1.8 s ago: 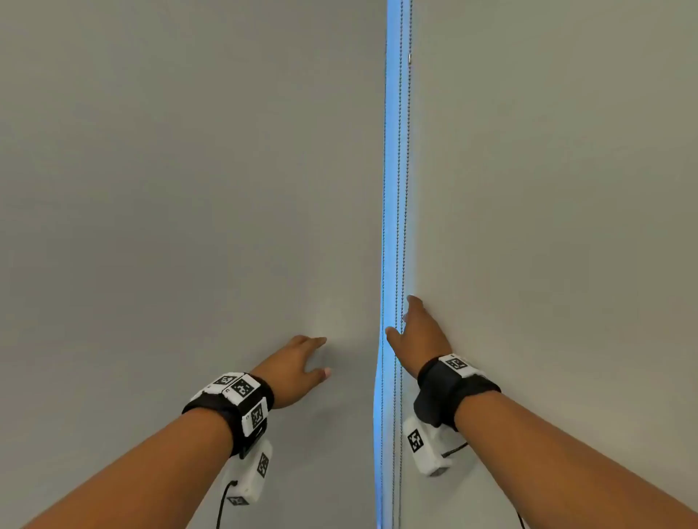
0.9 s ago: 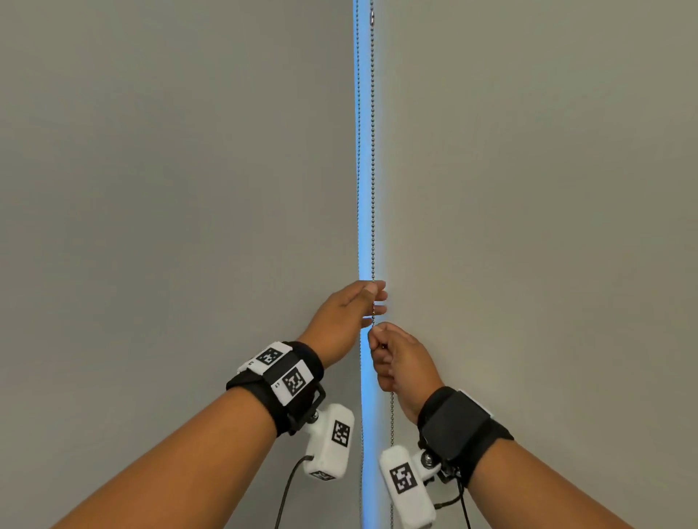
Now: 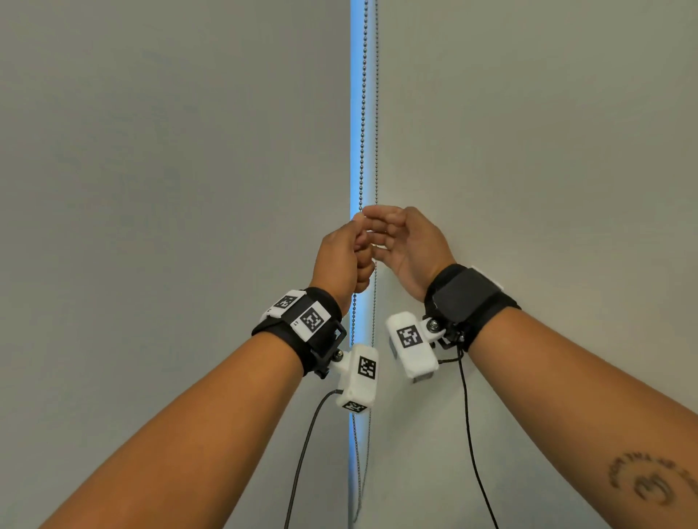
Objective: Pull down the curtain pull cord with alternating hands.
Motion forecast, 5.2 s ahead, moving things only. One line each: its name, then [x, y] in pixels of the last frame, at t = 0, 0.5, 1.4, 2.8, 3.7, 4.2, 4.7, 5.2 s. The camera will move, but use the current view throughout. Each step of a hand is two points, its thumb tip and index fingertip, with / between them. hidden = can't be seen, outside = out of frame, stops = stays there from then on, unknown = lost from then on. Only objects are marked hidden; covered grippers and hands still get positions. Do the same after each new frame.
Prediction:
beaded metal pull cord: [361, 207] [381, 171] [381, 190] [399, 156] [372, 174] [380, 212] [391, 138] [365, 146]
gray roller blind: [174, 245] [152, 223] [160, 174] [151, 183] [161, 187] [166, 178] [171, 159] [164, 172]
left hand: [358, 221]/[352, 250] [369, 281]/[364, 315] [378, 176]/[389, 205] [354, 177]/[383, 206] [374, 184]/[368, 216] [376, 209]/[389, 242] [371, 117]/[408, 155] [367, 156]/[355, 190]
right hand: [394, 219]/[366, 218] [387, 174]/[386, 220] [383, 246]/[396, 293] [404, 164]/[415, 211] [400, 196]/[369, 210] [399, 94]/[405, 143] [395, 149]/[407, 198] [392, 209]/[367, 215]

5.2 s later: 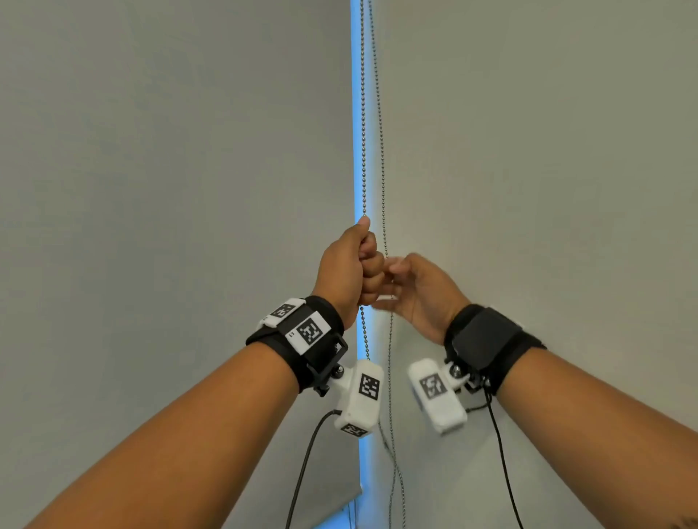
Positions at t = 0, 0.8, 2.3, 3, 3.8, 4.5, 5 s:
beaded metal pull cord: [364, 214] [376, 192] [366, 173] [365, 208] [373, 225] [370, 187] [353, 243]
gray roller blind: [177, 245] [169, 233] [155, 227] [160, 207] [154, 196] [136, 175] [131, 154]
left hand: [367, 222]/[356, 255] [347, 261]/[370, 272] [369, 289]/[366, 294] [352, 164]/[383, 199] [373, 240]/[372, 269] [347, 178]/[375, 208] [358, 159]/[357, 182]
right hand: [393, 269]/[369, 275] [382, 193]/[390, 235] [370, 180]/[374, 220] [369, 217]/[376, 259] [382, 137]/[363, 175] [375, 195]/[384, 235] [355, 248]/[367, 283]

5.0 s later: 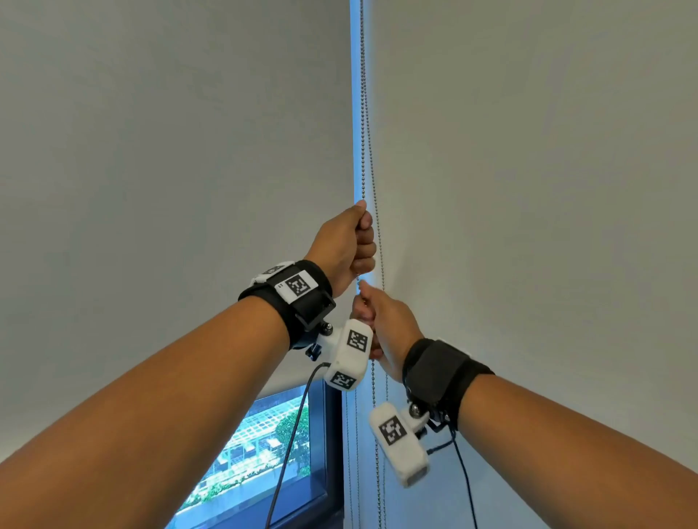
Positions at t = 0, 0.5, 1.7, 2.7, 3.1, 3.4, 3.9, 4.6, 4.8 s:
beaded metal pull cord: [359, 279] [360, 231] [369, 209] [379, 217] [374, 212] [365, 223] [374, 183] [370, 181] [364, 185]
gray roller blind: [174, 207] [165, 201] [190, 160] [198, 128] [182, 105] [176, 95] [179, 75] [173, 46] [169, 36]
left hand: [363, 207]/[362, 228] [359, 244]/[356, 266] [370, 215]/[364, 240] [360, 231]/[383, 250] [374, 218]/[379, 237] [364, 227]/[360, 253] [356, 264]/[373, 272] [371, 188]/[383, 205] [366, 192]/[367, 214]
right hand: [360, 284]/[372, 315] [375, 173]/[351, 200] [371, 289]/[361, 305] [382, 223]/[390, 259] [366, 256]/[382, 287] [381, 230]/[366, 245] [378, 189]/[382, 221] [372, 229]/[382, 265] [359, 264]/[361, 287]

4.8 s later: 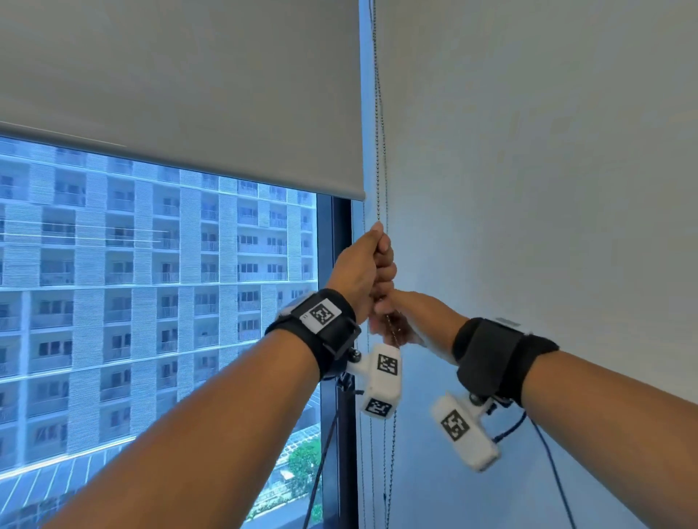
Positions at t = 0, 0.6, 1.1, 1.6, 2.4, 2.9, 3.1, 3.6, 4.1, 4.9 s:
beaded metal pull cord: [378, 220] [384, 194] [389, 236] [387, 182] [384, 96] [391, 122] [385, 145] [380, 140] [379, 157] [378, 152]
gray roller blind: [188, 85] [201, 68] [210, 49] [210, 29] outside outside outside outside outside outside
left hand: [380, 227]/[382, 250] [392, 263]/[386, 282] [359, 243]/[387, 268] [383, 189]/[389, 208] [393, 208]/[391, 218] [364, 130]/[389, 158] [379, 111]/[398, 135] [377, 153]/[376, 165] [374, 177]/[373, 189] [371, 111]/[391, 117]
right hand: [373, 302]/[376, 326] [390, 193]/[385, 222] [392, 242]/[394, 276] [379, 259]/[395, 290] [385, 106]/[387, 132] [386, 130]/[384, 157] [381, 157]/[390, 189] [391, 151]/[383, 169] [387, 102]/[370, 118] [381, 169]/[391, 185]

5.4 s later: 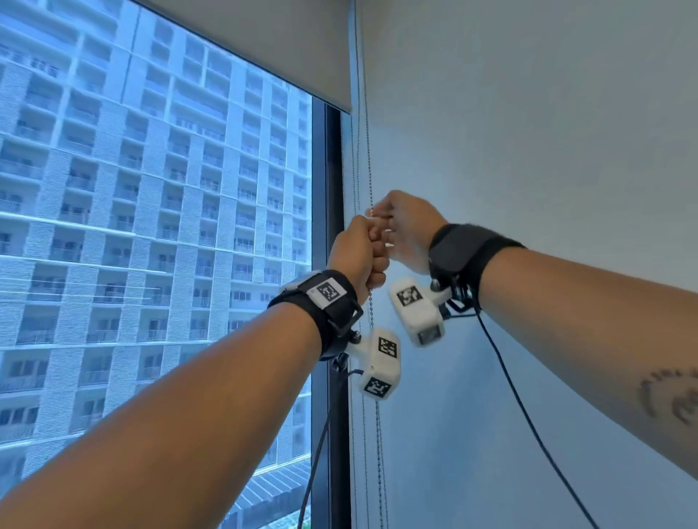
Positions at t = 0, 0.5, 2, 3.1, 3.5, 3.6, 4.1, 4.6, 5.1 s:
beaded metal pull cord: [371, 213] [390, 253] [386, 238] [376, 215] [376, 219] [380, 239] [395, 290] [385, 350] [373, 367]
gray roller blind: [278, 36] [295, 39] [325, 27] [336, 23] outside [331, 2] hidden hidden hidden
left hand: [371, 229]/[375, 235] [368, 267]/[380, 272] [387, 256]/[390, 255] [378, 221]/[378, 236] [380, 248]/[384, 258] [384, 252]/[386, 253] [355, 292]/[362, 294] [368, 359]/[359, 350] [363, 387]/[387, 396]
right hand: [379, 215]/[375, 219] [383, 183]/[391, 192] [382, 178]/[387, 181] [398, 221]/[392, 240] [375, 182]/[369, 198] [373, 192]/[373, 200] [389, 230]/[390, 235] [382, 333]/[373, 341] [367, 369]/[362, 372]

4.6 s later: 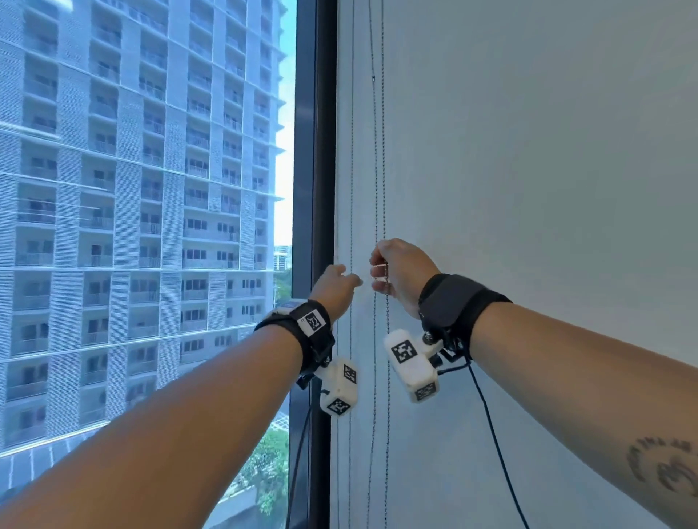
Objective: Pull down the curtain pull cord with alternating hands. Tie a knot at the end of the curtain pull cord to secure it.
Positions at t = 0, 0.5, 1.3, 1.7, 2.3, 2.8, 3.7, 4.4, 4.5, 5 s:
beaded metal pull cord: [386, 267] [369, 285] [369, 393] [368, 491] [355, 527] outside [313, 521] outside outside [294, 520]
left hand: [362, 278]/[351, 269] [358, 306]/[380, 315] [381, 399]/[380, 409] [379, 508]/[373, 517] outside outside outside outside outside outside
right hand: [383, 249]/[375, 256] [363, 288]/[356, 291] [368, 323]/[354, 337] [371, 413]/[357, 434] outside outside [319, 525]/outside outside outside outside

